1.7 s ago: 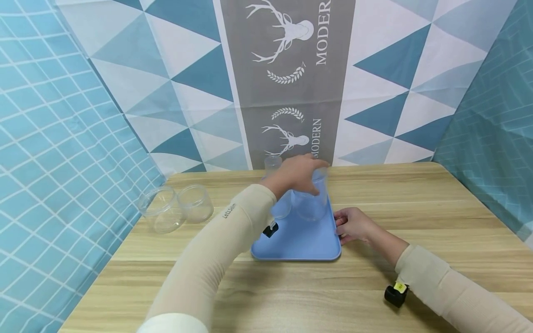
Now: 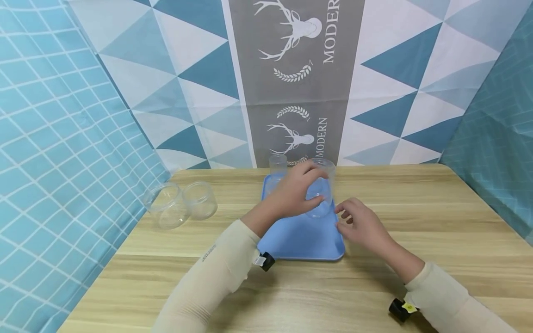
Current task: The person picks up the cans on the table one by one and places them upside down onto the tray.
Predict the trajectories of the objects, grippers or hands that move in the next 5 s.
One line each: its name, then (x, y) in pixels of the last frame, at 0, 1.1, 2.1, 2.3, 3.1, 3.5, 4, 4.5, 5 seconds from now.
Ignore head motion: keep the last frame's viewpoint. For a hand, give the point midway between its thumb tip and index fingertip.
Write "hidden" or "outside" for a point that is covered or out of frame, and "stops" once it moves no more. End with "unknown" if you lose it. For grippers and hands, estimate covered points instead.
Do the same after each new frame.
left hand: (322, 188) (264, 214) (225, 206) (220, 203) (210, 194) (205, 192) (200, 194) (202, 194) (208, 192)
right hand: (333, 220) (296, 238) (275, 237) (273, 235) (260, 232) (256, 232) (253, 231) (249, 228) (251, 223)

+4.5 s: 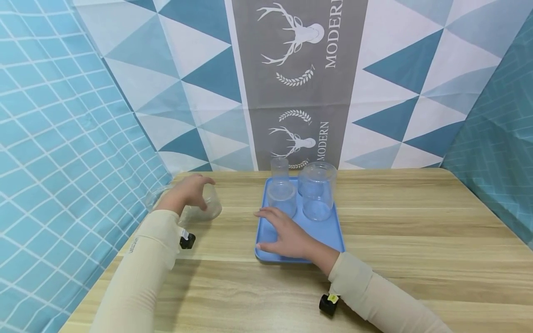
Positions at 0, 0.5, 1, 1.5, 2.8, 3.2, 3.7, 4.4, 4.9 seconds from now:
medium frosted clear plastic jar: (205, 201) (211, 199) (220, 199) (225, 198) (237, 207) (242, 209) (251, 213) (271, 221) (279, 221)
left hand: (203, 196) (210, 194) (217, 194) (219, 194) (228, 206) (231, 208) (240, 212) (258, 219) (264, 220)
right hand: (251, 230) (252, 226) (260, 221) (261, 224) (271, 220) (278, 217) (278, 219) (290, 215) (292, 217)

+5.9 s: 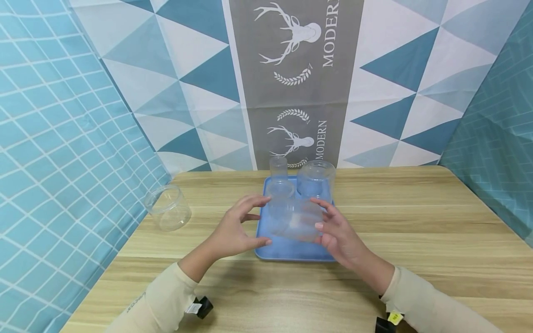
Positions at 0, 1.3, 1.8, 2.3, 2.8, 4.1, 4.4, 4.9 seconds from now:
medium frosted clear plastic jar: (298, 220) (334, 209) (341, 208) (345, 212) (344, 213) (327, 228) (323, 230) (320, 230)
left hand: (266, 222) (256, 227) (256, 232) (253, 235) stops
right hand: (309, 213) (350, 202) (354, 200) (357, 201) (353, 199) (325, 222) (318, 227) (311, 229)

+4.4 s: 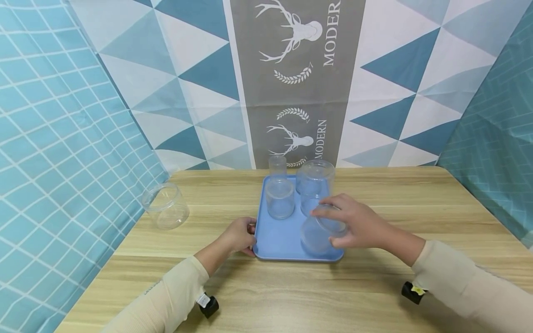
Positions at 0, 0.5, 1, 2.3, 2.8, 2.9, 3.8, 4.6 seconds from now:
left hand: (250, 236) (250, 236) (250, 236) (253, 234) (250, 229) (249, 228) (231, 211) (199, 202)
right hand: (318, 227) (311, 229) (306, 227) (312, 223) (303, 225) (300, 224) (271, 234) (255, 246)

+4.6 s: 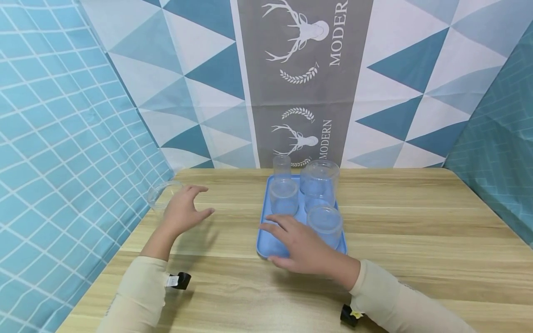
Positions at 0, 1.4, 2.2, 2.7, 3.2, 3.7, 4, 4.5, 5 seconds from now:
large clear plastic jar: (171, 203) (171, 203) (171, 203) (172, 204) (172, 203) (174, 202) (178, 202) (188, 202) (198, 202)
left hand: (203, 200) (173, 187) (171, 192) (171, 193) (173, 193) (175, 193) (179, 192) (188, 192) (195, 191)
right hand: (259, 244) (242, 235) (236, 232) (230, 228) (228, 225) (233, 218) (237, 215) (242, 212) (243, 212)

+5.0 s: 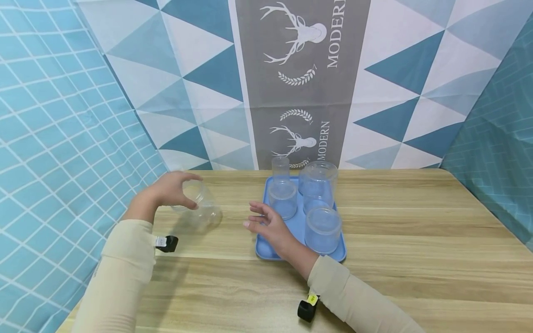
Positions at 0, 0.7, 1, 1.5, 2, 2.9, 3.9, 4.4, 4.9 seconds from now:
large clear plastic jar: (197, 203) (212, 201) (217, 201) (226, 199) (238, 199) (257, 197) (269, 194) (279, 190) (291, 188)
left hand: (194, 193) (203, 194) (208, 195) (213, 195) (222, 194) (232, 192) (243, 190) (244, 191) (250, 211)
right hand: (242, 213) (244, 215) (243, 215) (254, 209) (262, 203) (278, 192) (285, 194) (297, 186) (314, 179)

